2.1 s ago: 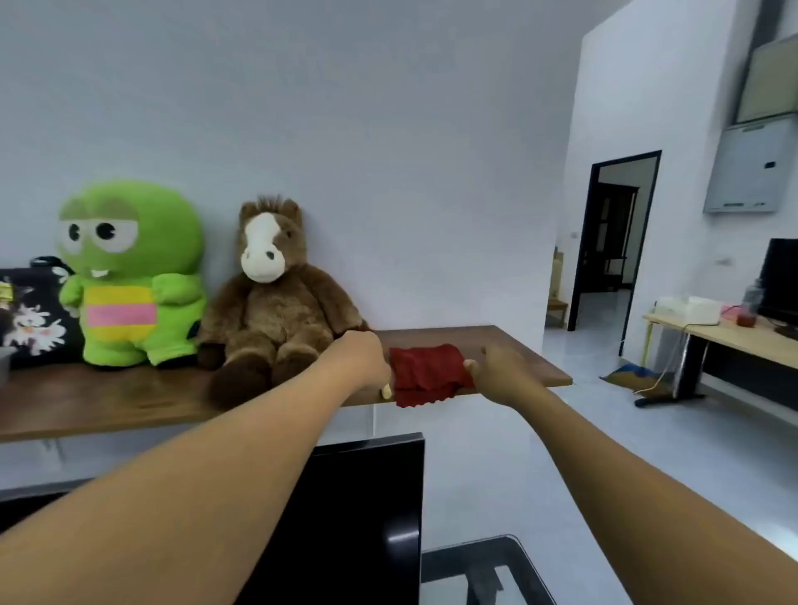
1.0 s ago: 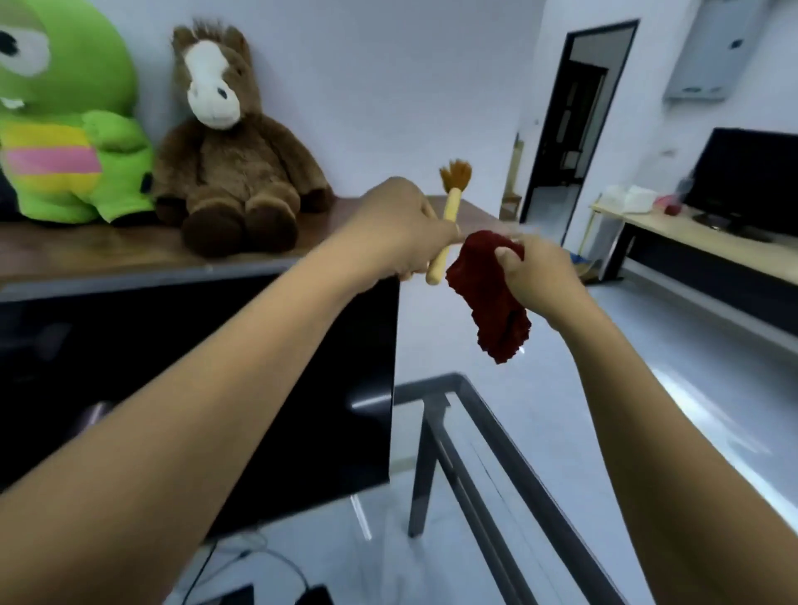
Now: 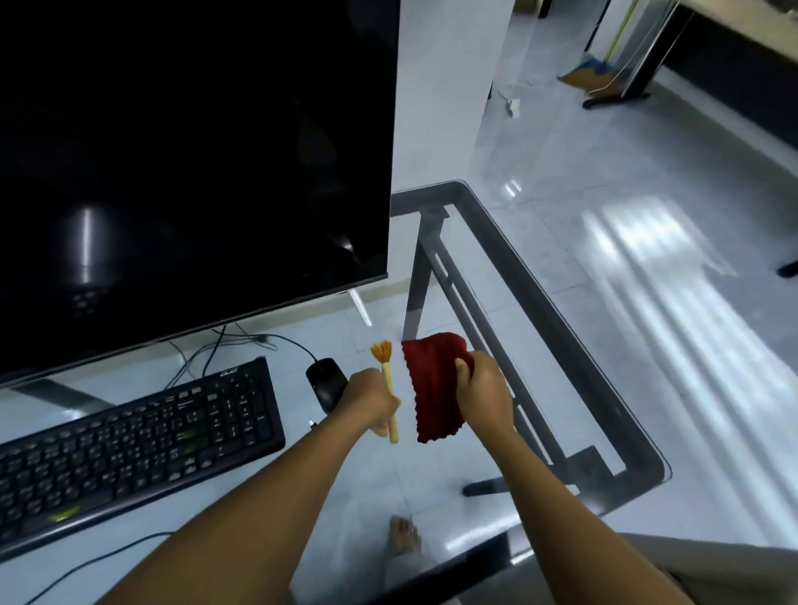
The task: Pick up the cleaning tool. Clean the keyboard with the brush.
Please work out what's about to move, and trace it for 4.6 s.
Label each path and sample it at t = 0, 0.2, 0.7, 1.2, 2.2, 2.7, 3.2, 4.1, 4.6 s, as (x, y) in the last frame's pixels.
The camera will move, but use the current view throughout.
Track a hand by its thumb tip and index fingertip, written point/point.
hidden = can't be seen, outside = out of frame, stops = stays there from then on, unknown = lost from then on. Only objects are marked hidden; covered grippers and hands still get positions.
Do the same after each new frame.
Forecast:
small brush with yellow handle: (388, 389) (389, 390) (386, 383) (233, 365) outside outside (1, 449) outside outside
dark red cloth: (434, 384) (435, 385) (453, 380) stops
left hand: (398, 404)/(384, 408) (402, 399)/(385, 407) (294, 374)/(276, 388) (100, 416)/(100, 392) outside outside outside outside outside
right hand: (462, 357)/(464, 363) (457, 365)/(471, 360) (381, 405)/(399, 391) (244, 354)/(250, 341) outside outside (5, 444)/(1, 447) outside outside

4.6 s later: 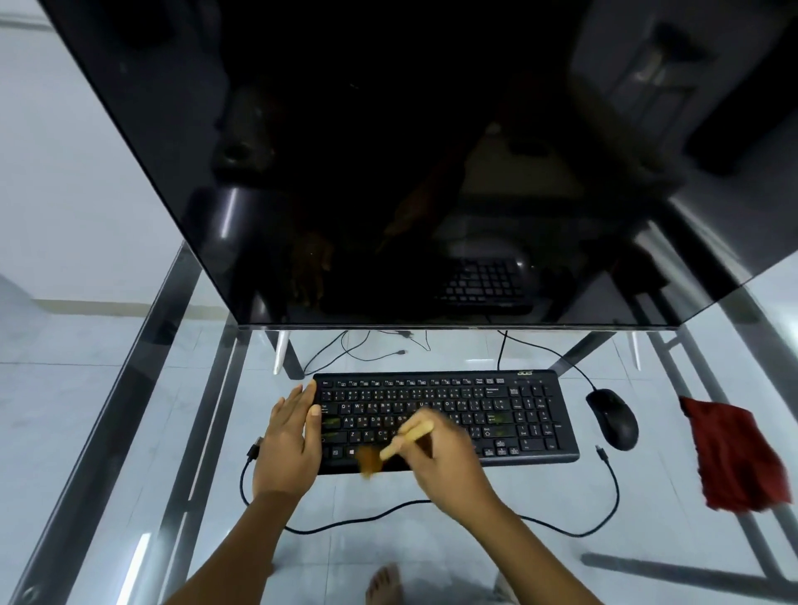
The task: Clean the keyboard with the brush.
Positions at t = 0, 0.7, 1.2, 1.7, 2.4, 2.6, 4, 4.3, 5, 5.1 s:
small brush with yellow handle: (397, 445) (356, 388) (425, 397) (470, 396) (476, 405) (491, 393) (588, 433) (594, 418) (570, 383) (591, 386)
left hand: (311, 410)/(310, 382) (312, 410)/(312, 382) (314, 408)/(313, 381) (384, 398)/(377, 374) (449, 429)/(430, 370) (468, 438)/(446, 369) (505, 463)/(480, 368) stops
right hand: (399, 436)/(399, 440) (360, 376)/(360, 381) (433, 386)/(430, 393) (475, 389)/(473, 395) (483, 392)/(482, 400) (503, 379)/(502, 385) (601, 417)/(599, 426) (598, 406)/(597, 414) (580, 382)/(569, 386) (591, 381)/(580, 385)

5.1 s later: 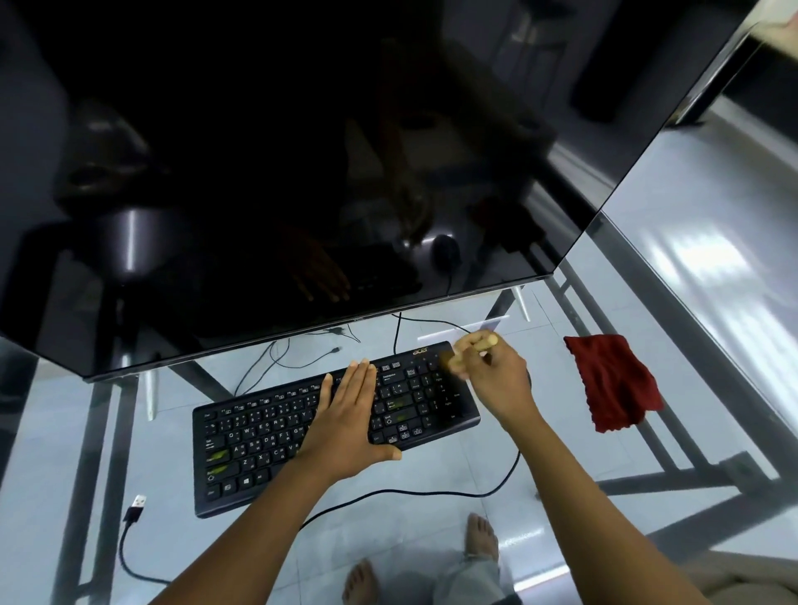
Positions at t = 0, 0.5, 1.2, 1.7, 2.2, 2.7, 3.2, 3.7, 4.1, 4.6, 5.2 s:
small brush with yellow handle: (469, 352) (479, 372) (452, 338) (474, 364) (471, 404) (477, 349) (408, 346) (376, 369) (378, 392) (301, 397) (253, 451)
left hand: (406, 446)/(369, 359) (406, 447)/(370, 357) (400, 442)/(369, 355) (398, 441)/(368, 356) (399, 442)/(367, 356) (399, 442)/(367, 357) (375, 438)/(332, 360) (253, 434)/(218, 402) (222, 468)/(181, 431) (253, 484)/(188, 430) (265, 493)/(184, 431)
right hand: (468, 347)/(459, 353) (479, 362)/(474, 370) (454, 338)/(446, 343) (479, 368)/(470, 370) (472, 398)/(466, 403) (476, 349)/(471, 352) (405, 351)/(398, 354) (376, 365)/(372, 374) (373, 376)/(375, 385) (297, 400)/(294, 410) (250, 454)/(240, 458)

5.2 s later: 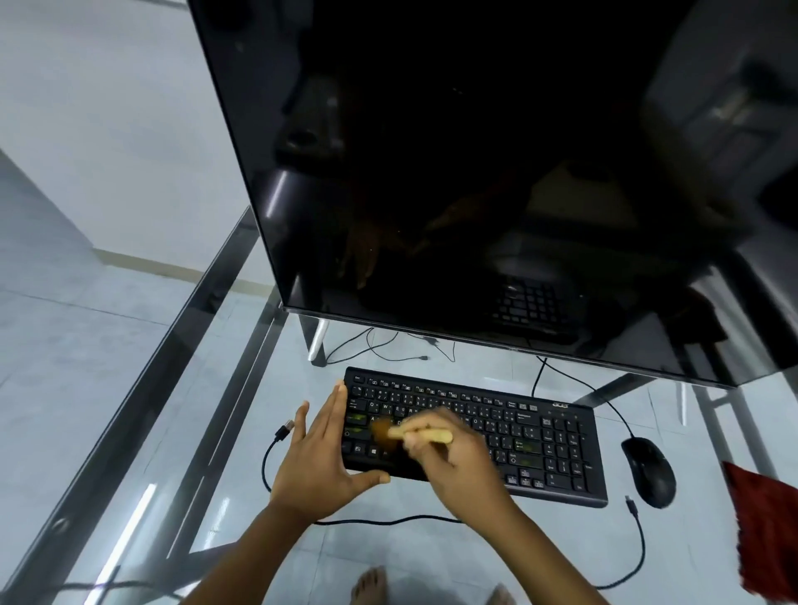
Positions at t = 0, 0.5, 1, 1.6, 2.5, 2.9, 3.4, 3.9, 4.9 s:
small brush with yellow handle: (410, 433) (428, 424) (390, 365) (409, 361) (426, 422) (372, 437) (414, 391) (397, 377) (495, 399)
right hand: (407, 434)/(398, 434) (436, 412)/(430, 418) (396, 359)/(393, 368) (409, 366)/(400, 375) (424, 419)/(418, 429) (364, 426)/(366, 437) (412, 382)/(409, 391) (406, 366)/(398, 372) (497, 397)/(490, 403)

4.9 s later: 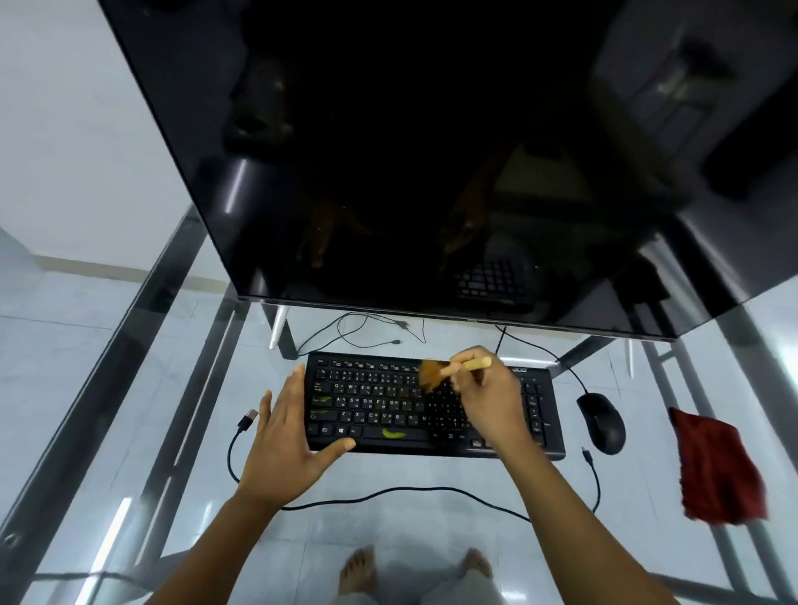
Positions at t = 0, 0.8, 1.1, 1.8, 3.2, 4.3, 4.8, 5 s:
small brush with yellow handle: (454, 368) (503, 386) (496, 362) (567, 377) (573, 437) (571, 375) (574, 419) (563, 434)
left hand: (355, 438)/(308, 363) (429, 445)/(386, 359) (444, 447)/(396, 360) (493, 449)/(459, 360) (502, 454)/(459, 361) (492, 448)/(460, 360) (490, 448)/(457, 364) (493, 441)/(452, 365)
right hand: (456, 365)/(450, 372) (503, 380)/(498, 386) (494, 355)/(491, 362) (570, 374)/(564, 379) (581, 423)/(577, 430) (572, 375)/(562, 375) (578, 416)/(576, 421) (571, 427)/(566, 435)

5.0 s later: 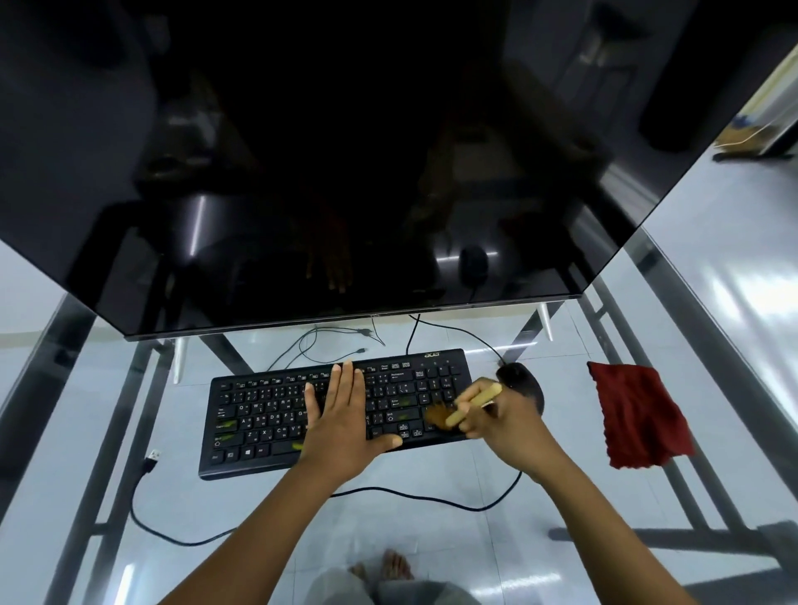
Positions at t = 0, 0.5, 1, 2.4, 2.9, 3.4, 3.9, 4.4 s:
small brush with yellow handle: (464, 409) (438, 423) (470, 411) (394, 374) (369, 376) (334, 362) (289, 371) (260, 370)
left hand: (402, 431)/(355, 363) (388, 437)/(339, 369) (396, 442)/(356, 368) (256, 424)/(201, 397) (262, 461)/(199, 407) (255, 460)/(195, 410) stops
right hand: (472, 401)/(467, 410) (442, 416)/(439, 421) (472, 383)/(473, 393) (393, 368)/(390, 373) (371, 371)/(366, 375) (334, 356)/(328, 362) (287, 362)/(283, 367) (259, 360)/(254, 366)

